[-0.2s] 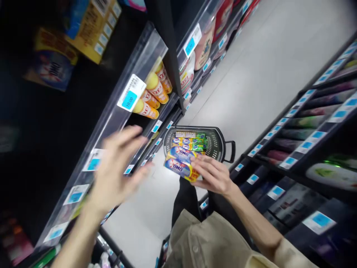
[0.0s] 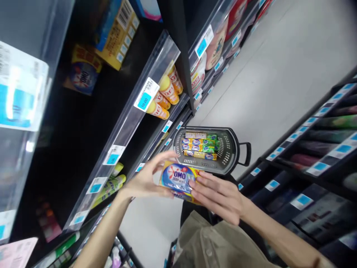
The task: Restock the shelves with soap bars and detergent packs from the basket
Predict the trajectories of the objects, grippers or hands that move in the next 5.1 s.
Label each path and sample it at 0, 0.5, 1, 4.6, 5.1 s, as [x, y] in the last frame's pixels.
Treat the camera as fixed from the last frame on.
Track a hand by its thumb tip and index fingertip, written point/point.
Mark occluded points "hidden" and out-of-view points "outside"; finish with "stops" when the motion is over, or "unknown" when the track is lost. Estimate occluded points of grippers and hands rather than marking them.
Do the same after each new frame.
blue and yellow OMO soap pack: [180, 181] [119, 148] [93, 89] hidden hidden
blue and yellow OMO soap pack: [195, 136] [195, 136] [195, 136] [203, 139] [206, 154]
left hand: [179, 202]/[177, 156] [104, 167]/[101, 136] [86, 95]/[62, 84] unknown
right hand: [198, 199]/[190, 192] [200, 180]/[201, 177] [215, 179]/[211, 176] [208, 138]/[208, 139] [217, 157]/[209, 151]

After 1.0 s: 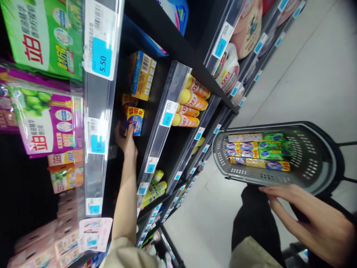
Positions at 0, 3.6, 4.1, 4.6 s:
blue and yellow OMO soap pack: [245, 138] [254, 144] [257, 164] [239, 177]
right hand: [269, 200]/[261, 195] [263, 141]/[264, 142] [276, 169]/[262, 160] [253, 167]/[245, 181]

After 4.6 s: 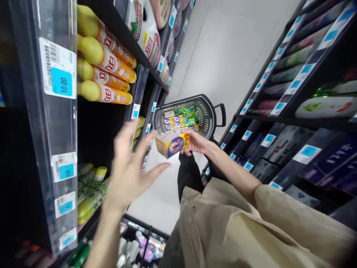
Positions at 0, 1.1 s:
blue and yellow OMO soap pack: [172, 143] [164, 146]
left hand: [172, 166]/[163, 137] [150, 147]/[164, 146]
right hand: [179, 131]/[175, 144] [163, 148]/[156, 126]

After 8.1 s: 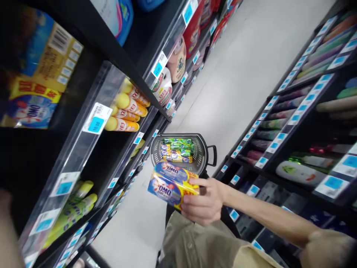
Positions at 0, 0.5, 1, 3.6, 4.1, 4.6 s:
blue and yellow OMO soap pack: [173, 186] [172, 212] [171, 237] outside outside outside

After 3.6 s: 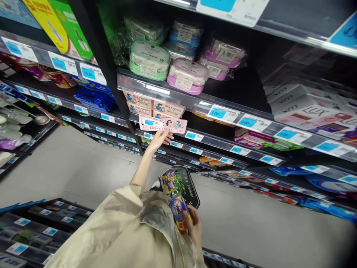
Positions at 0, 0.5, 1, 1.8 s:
blue and yellow OMO soap pack: [180, 212] [180, 210] [179, 208] [226, 134]
left hand: [169, 127]/[172, 136] [168, 132]/[168, 135] [169, 128]/[168, 129] [177, 206]/[178, 206]
right hand: [183, 213]/[186, 207] [183, 211]/[186, 206] [182, 210]/[185, 205] [222, 138]/[232, 128]

